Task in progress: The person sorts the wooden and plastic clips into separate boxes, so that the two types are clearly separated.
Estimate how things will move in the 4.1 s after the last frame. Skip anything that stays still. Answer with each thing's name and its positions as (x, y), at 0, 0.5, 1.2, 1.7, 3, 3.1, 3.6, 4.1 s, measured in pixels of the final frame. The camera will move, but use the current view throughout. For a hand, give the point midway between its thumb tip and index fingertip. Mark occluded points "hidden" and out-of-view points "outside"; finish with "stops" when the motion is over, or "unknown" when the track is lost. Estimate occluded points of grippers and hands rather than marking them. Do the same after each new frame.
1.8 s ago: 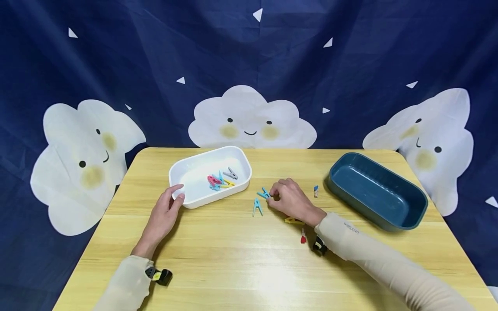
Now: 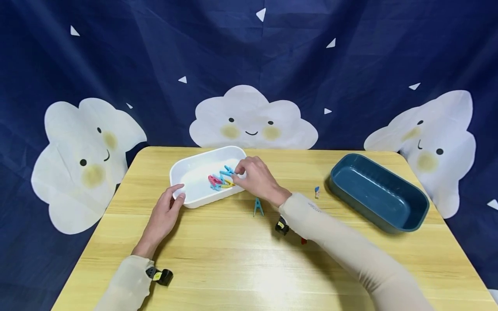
blue plastic clip: (227, 172) (211, 180) (206, 185) (211, 191) stops
right hand: (233, 177) (218, 183) (213, 188) (212, 184) (257, 198) (258, 201) (261, 213) (265, 212)

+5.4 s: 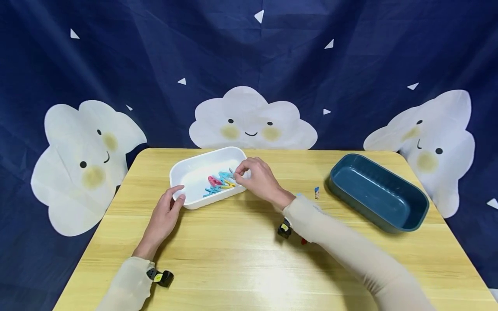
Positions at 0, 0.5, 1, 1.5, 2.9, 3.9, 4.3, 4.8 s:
light blue plastic clip: (228, 175) (210, 179) (203, 185) (200, 187) stops
yellow plastic clip: (294, 222) (294, 222) (294, 222) (294, 222) (294, 222) (296, 220) (291, 216) (276, 201)
right hand: (234, 177) (216, 179) (208, 182) (207, 184) (280, 194) (298, 223) (294, 218) (279, 204)

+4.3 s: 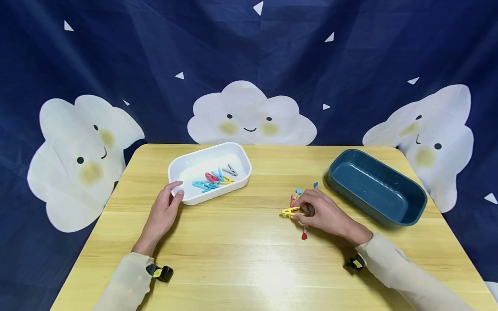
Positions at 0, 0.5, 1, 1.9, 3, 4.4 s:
yellow plastic clip: (290, 212) (275, 197) (258, 180) (227, 167) (219, 166) (218, 162)
right hand: (294, 214) (278, 200) (261, 182) (228, 168) (216, 165) (270, 174)

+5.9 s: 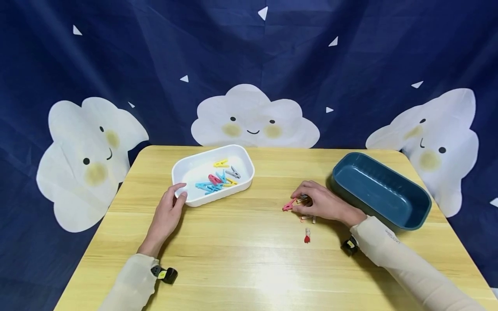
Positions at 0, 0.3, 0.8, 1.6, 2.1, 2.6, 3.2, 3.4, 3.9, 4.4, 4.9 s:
pink plastic clip: (290, 206) (291, 206) (279, 199) (238, 180) (220, 172) (215, 167) stops
right hand: (292, 205) (295, 206) (285, 199) (244, 181) (226, 174) (219, 169) (218, 171) (219, 169) (235, 160) (258, 164) (281, 170)

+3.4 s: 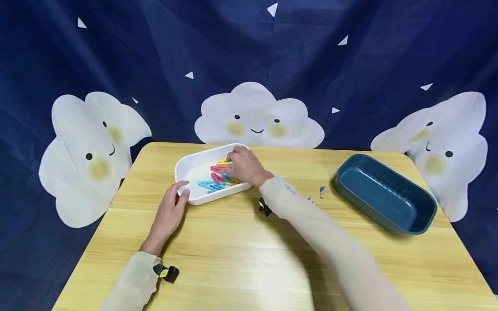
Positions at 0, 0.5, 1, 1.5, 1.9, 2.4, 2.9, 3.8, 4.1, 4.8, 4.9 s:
left hand: (186, 186) (185, 186) (186, 186) (186, 185) (206, 181) (254, 183) (284, 194) (306, 213) (309, 215) (311, 221) (310, 222)
right hand: (222, 168) (239, 159) (262, 164) (285, 170) (306, 176) (337, 182) (375, 185) (424, 202) (425, 206) (417, 213) (416, 213)

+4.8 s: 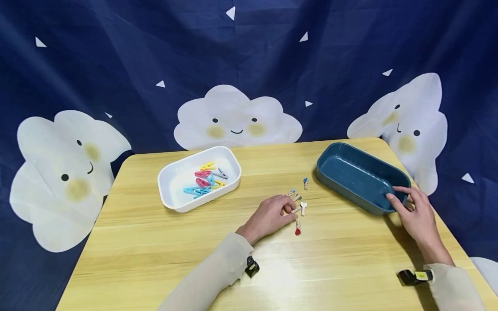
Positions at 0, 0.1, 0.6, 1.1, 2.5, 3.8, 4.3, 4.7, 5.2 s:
small wooden clip with pink decoration: (296, 210) (297, 210) (298, 212) (303, 205) (355, 184) (345, 184) stops
left hand: (296, 214) (295, 215) (294, 214) (299, 206) (350, 182) (304, 180) (290, 194) (288, 196) (291, 189)

